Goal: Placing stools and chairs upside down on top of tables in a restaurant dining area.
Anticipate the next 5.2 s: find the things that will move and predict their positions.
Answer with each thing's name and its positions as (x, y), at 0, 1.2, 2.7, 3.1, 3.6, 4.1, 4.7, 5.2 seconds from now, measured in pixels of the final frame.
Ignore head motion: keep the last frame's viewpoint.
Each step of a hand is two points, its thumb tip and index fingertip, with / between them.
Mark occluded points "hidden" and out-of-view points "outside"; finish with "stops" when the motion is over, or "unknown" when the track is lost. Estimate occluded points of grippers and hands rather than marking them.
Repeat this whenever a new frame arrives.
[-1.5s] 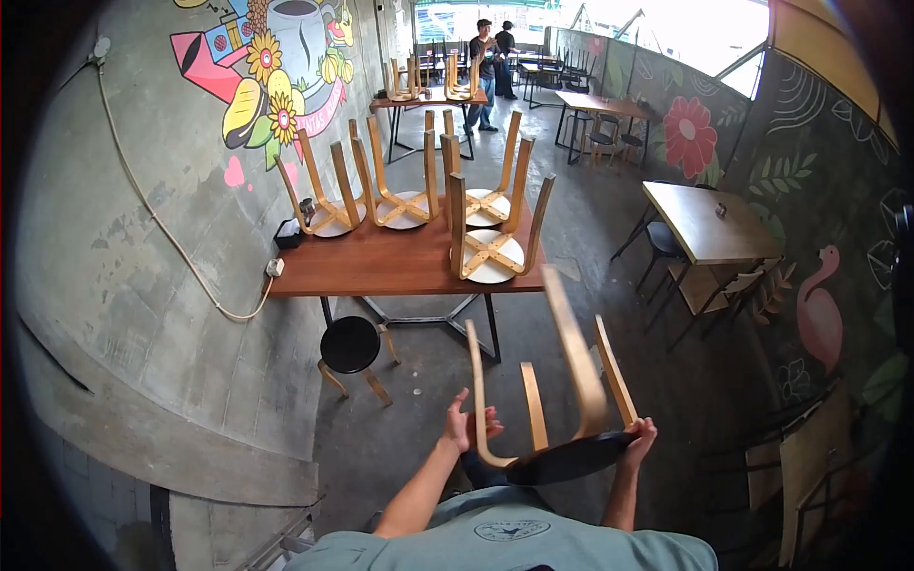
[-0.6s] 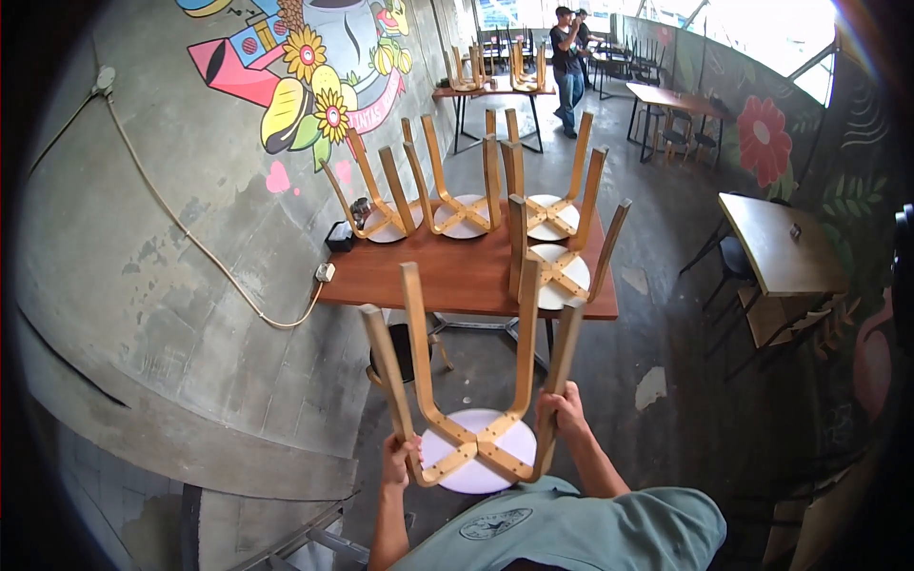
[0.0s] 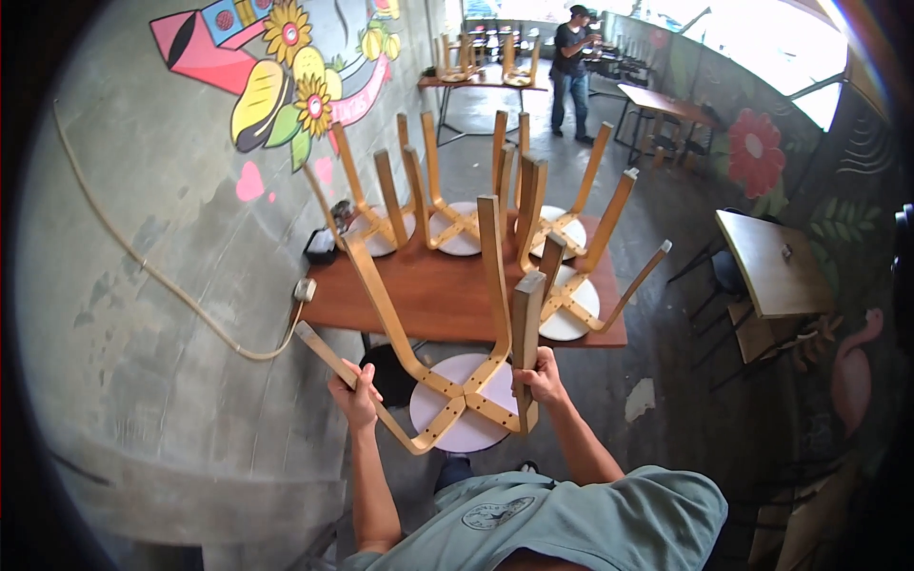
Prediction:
black-seated stool with wooden legs: (460, 383) (462, 289) (469, 281) stops
black-seated stool with wooden legs: (388, 374) (388, 374) (388, 374) (388, 374) (388, 374) (389, 379) (441, 425) (519, 501)
left hand: (368, 366)/(362, 380) (408, 289)/(401, 298) (374, 482)/(377, 476) (367, 476)/(364, 463) (359, 420)/(356, 419) (373, 378)/(365, 379) (408, 417)/(414, 419) (447, 449)/(469, 490)
right hand: (512, 372)/(515, 372) (503, 301)/(508, 303) (511, 486)/(511, 492) (510, 485)/(507, 495) (442, 419)/(452, 419) (423, 383)/(428, 384) (512, 434)/(504, 436) (619, 494)/(604, 503)

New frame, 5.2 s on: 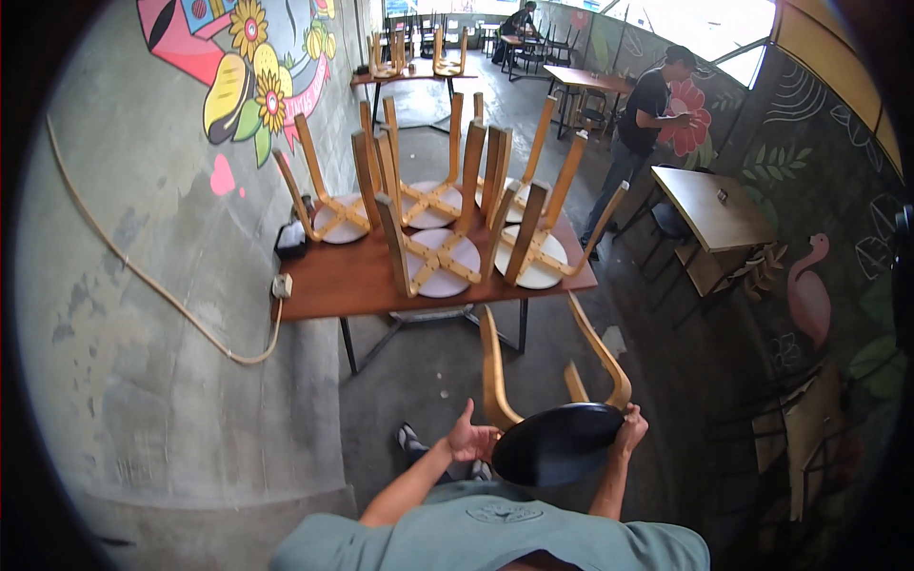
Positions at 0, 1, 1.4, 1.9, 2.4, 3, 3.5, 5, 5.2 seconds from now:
black-seated stool with wooden legs: (557, 425) (424, 433) (338, 377) (290, 305) (309, 281) (317, 251) (324, 252) (367, 258) (367, 258)
left hand: (469, 403)/(501, 437) (336, 445)/(326, 451) (311, 404)/(301, 411) (248, 315)/(248, 324) (265, 290)/(266, 298) (277, 266)/(277, 272) (280, 260)/(280, 266) (550, 356)/(546, 361) (558, 364)/(556, 369)
right hand: (634, 405)/(623, 418) (526, 397)/(521, 405) (476, 336)/(442, 352) (382, 283)/(368, 304) (374, 274)/(369, 290) (384, 250)/(377, 262) (384, 241)/(374, 254) (632, 428)/(624, 431) (651, 424)/(643, 425)

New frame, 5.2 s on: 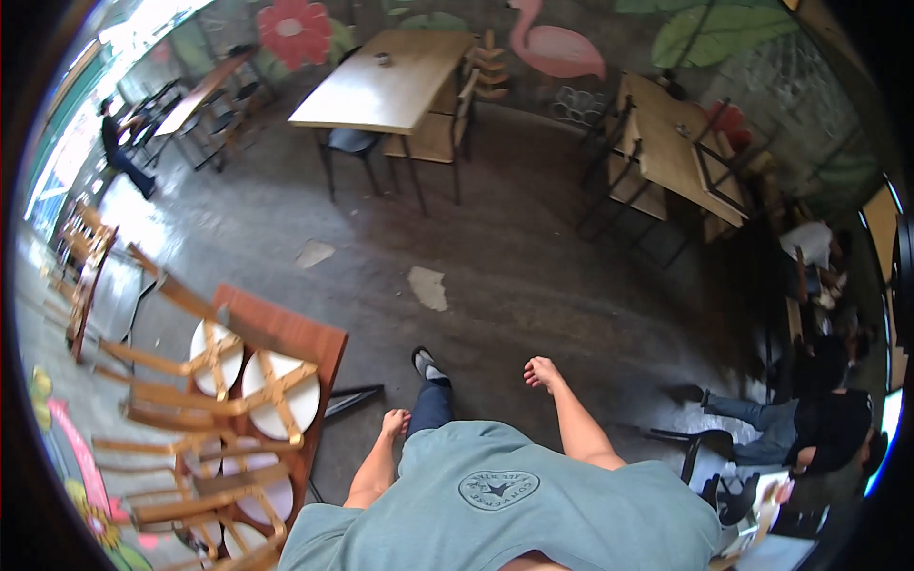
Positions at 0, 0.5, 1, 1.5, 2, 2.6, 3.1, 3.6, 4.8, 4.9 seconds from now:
left hand: (405, 411)/(409, 414) (402, 281)/(405, 287) (389, 235)/(390, 233) (398, 263)/(400, 264) (288, 233)/(288, 231) (300, 248)/(304, 252) (223, 264)/(225, 261) (172, 283)/(173, 280) (93, 290)/(92, 297) (84, 266)/(80, 273)
right hand: (531, 361)/(526, 369) (540, 371)/(536, 382) (534, 234)/(531, 242) (466, 171)/(462, 173) (391, 168)/(394, 167) (265, 169)/(267, 171) (237, 175)/(238, 176) (204, 205)/(206, 206) (95, 229)/(98, 219) (93, 227)/(95, 218)

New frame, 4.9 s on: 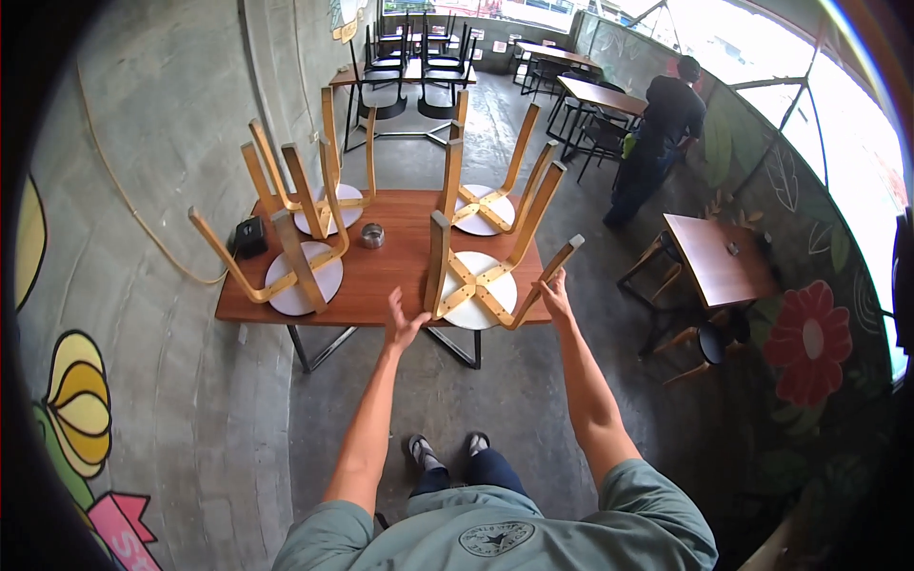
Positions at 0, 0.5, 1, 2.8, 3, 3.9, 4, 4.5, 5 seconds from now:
black-seated stool with wooden legs: (481, 280) (488, 311) (475, 385) (508, 451) (512, 481) (468, 404) (465, 397) (471, 383) (471, 383)
left hand: (429, 313)/(400, 289) (455, 326)/(448, 327) (446, 341)/(438, 347) (448, 458)/(451, 468) (461, 471)/(458, 478) (442, 395)/(430, 399) (438, 387)/(425, 388) (417, 383)/(415, 381) (373, 526)/(374, 531)
right hand: (535, 285)/(552, 268) (545, 342)/(548, 347) (547, 341)/(547, 349) (573, 451)/(557, 456) (568, 467)/(557, 471) (506, 391)/(501, 389) (503, 384)/(501, 380) (534, 386)/(528, 387) (550, 526)/(548, 531)

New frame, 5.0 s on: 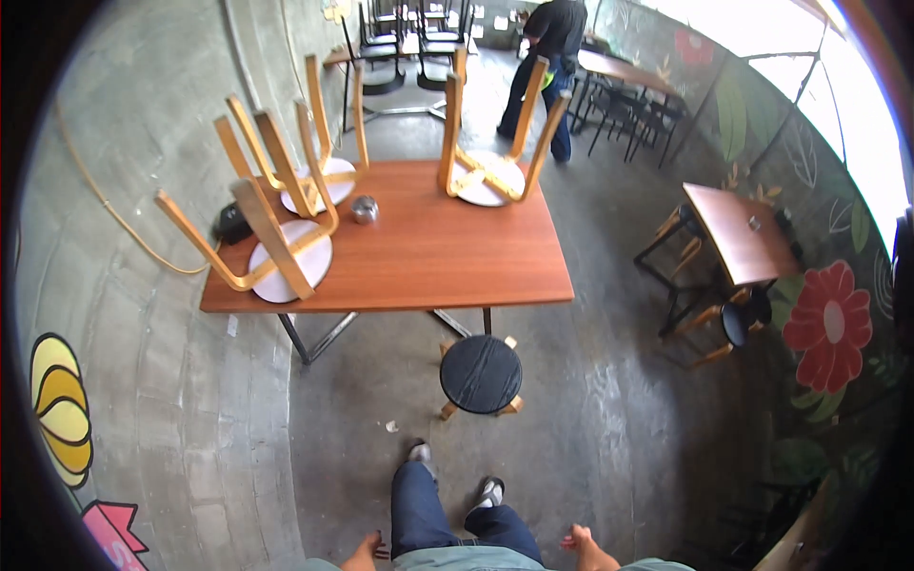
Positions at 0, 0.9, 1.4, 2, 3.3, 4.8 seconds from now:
black-seated stool with wooden legs: (278, 251) (280, 246) (305, 297) (305, 334) (304, 389) (342, 489)
left hand: (381, 531)/(382, 536) (218, 250)/(211, 245) (244, 348)/(247, 347) (239, 338)/(239, 335) (271, 435)/(271, 423) (293, 494)/(281, 490)
right hand: (571, 528)/(569, 533) (281, 274)/(301, 243) (327, 346)/(337, 341) (345, 336)/(354, 334) (322, 315)/(345, 329) (430, 490)/(403, 492)

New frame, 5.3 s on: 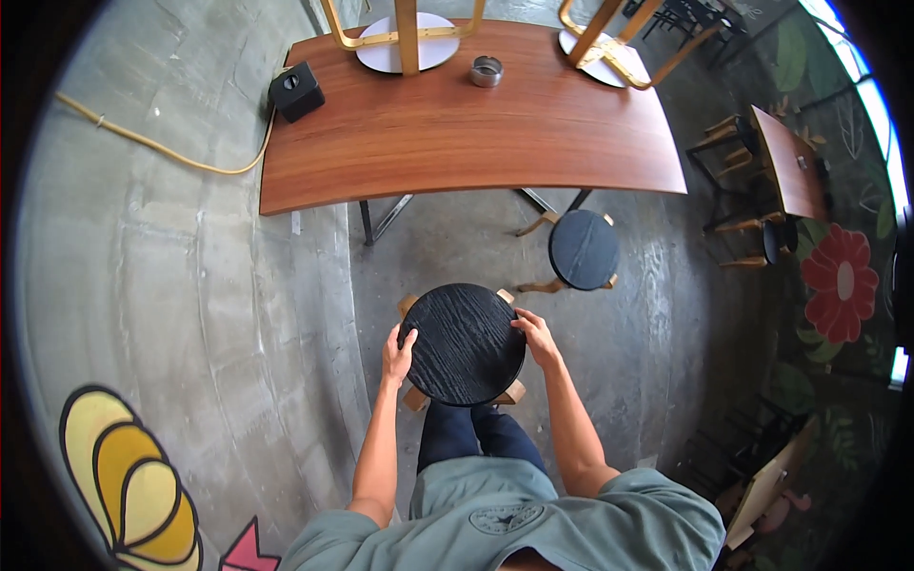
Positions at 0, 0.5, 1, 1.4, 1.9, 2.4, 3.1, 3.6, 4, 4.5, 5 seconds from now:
black-seated stool with wooden legs: (461, 344) (444, 265) (455, 240) (461, 250) (461, 250) (461, 250) (461, 250) hidden hidden hidden hidden
left hand: (412, 330)/(408, 325) (407, 260)/(398, 252) (385, 260)/(377, 248) (394, 344)/(382, 331) (494, 269)/(487, 252) (518, 315)/(513, 315) (492, 310)/(486, 307) (536, 408)/(533, 400) (542, 513)/(540, 506) (552, 521)/(552, 516) outside
right hand: (515, 324)/(513, 312) (485, 253)/(489, 245) (491, 232)/(493, 230) (552, 404)/(548, 414) (566, 427)/(557, 426) (623, 438)/(616, 436) (504, 465)/(495, 461) (420, 493)/(416, 483) (397, 522)/(396, 514) (429, 550)/(430, 542) outside

